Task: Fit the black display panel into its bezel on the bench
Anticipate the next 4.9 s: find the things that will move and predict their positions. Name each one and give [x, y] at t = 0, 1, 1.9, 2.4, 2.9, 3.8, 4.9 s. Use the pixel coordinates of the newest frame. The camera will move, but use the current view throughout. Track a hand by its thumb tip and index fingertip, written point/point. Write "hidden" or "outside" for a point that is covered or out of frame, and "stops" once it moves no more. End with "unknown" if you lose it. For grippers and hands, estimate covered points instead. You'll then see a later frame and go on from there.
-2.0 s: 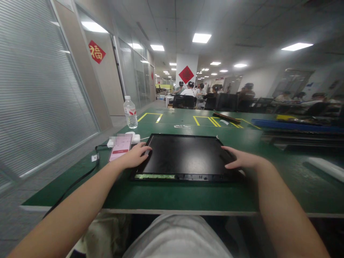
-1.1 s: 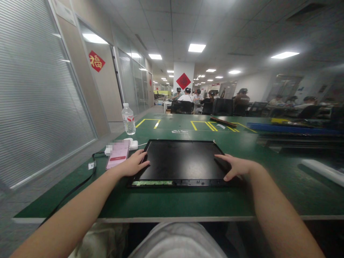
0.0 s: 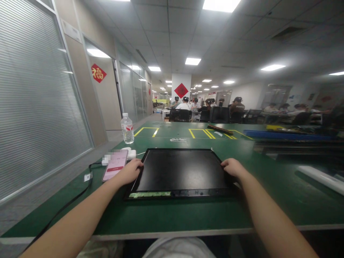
left hand: [139, 170]/[145, 168] [139, 170]/[145, 167] [138, 169]/[143, 165] [139, 169]/[146, 163] [140, 169]/[148, 157] [145, 158]/[142, 151] [152, 167]/[148, 167]

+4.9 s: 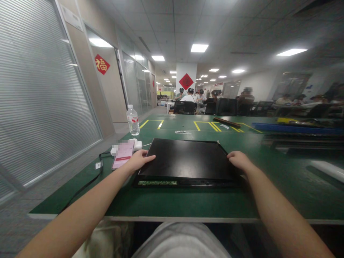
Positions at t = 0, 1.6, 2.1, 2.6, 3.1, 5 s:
black display panel: [187, 158] hidden [248, 139] [243, 144] [241, 143] [235, 138]
left hand: [158, 157]/[154, 157] [154, 150]/[155, 147] [154, 151]/[154, 157] [158, 159]/[159, 159] [159, 162]/[159, 161] [157, 163]/[158, 159]

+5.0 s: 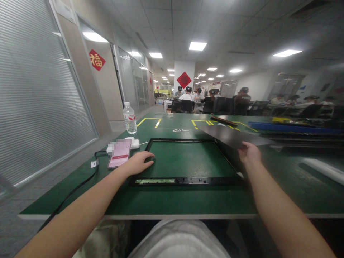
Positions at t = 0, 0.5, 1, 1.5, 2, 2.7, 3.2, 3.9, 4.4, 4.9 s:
black display panel: [232, 137] [200, 139] [189, 143] [181, 146] [183, 150] [184, 153] stops
left hand: [154, 162]/[156, 158] [146, 141]/[148, 143] [144, 145]/[146, 139] [141, 146]/[143, 137] [146, 151]/[147, 145] [150, 155]/[148, 147] [152, 153]/[149, 149] stops

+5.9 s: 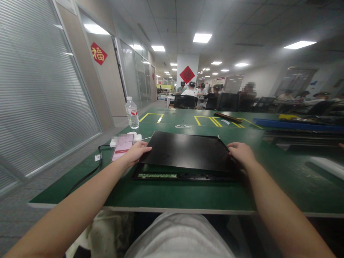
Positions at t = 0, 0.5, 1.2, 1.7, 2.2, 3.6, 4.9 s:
left hand: [155, 149]/[150, 146] [156, 149]/[149, 145] [154, 149]/[149, 146] [153, 155]/[149, 153] [153, 156]/[148, 154] [155, 170]/[160, 156] [153, 171]/[161, 159]

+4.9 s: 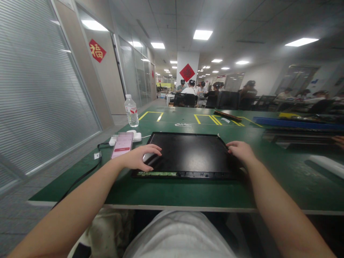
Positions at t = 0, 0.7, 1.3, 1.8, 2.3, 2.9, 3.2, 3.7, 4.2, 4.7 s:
left hand: [153, 169]/[161, 157] [144, 154]/[152, 148] [143, 154]/[148, 151] [143, 154]/[146, 152] [144, 154]/[149, 151] [146, 152]/[151, 147] [145, 153]/[152, 147] [148, 145]/[151, 136] [148, 144]/[148, 137] [152, 145]/[149, 137]

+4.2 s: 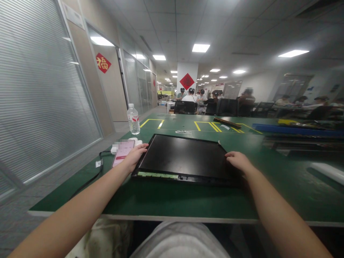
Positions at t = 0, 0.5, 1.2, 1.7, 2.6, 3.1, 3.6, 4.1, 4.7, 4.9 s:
black display panel: [186, 156] [186, 156] [186, 155] [186, 156] [187, 151] [191, 143] [211, 144] [247, 140] [252, 146] [251, 147]
left hand: [149, 151]/[149, 145] [153, 153]/[150, 144] [147, 154]/[156, 145] [157, 155]/[157, 146] [156, 152]/[157, 138] [144, 141]/[149, 136] [153, 150]/[154, 148] [156, 161]/[156, 155] stops
right hand: [228, 159]/[224, 157] [229, 160]/[225, 158] [227, 159]/[224, 157] [227, 159]/[224, 156] [227, 153]/[226, 157] [235, 142]/[231, 141] [247, 142]/[246, 142] [258, 145]/[261, 144] [262, 148]/[267, 146] [260, 150]/[266, 147]

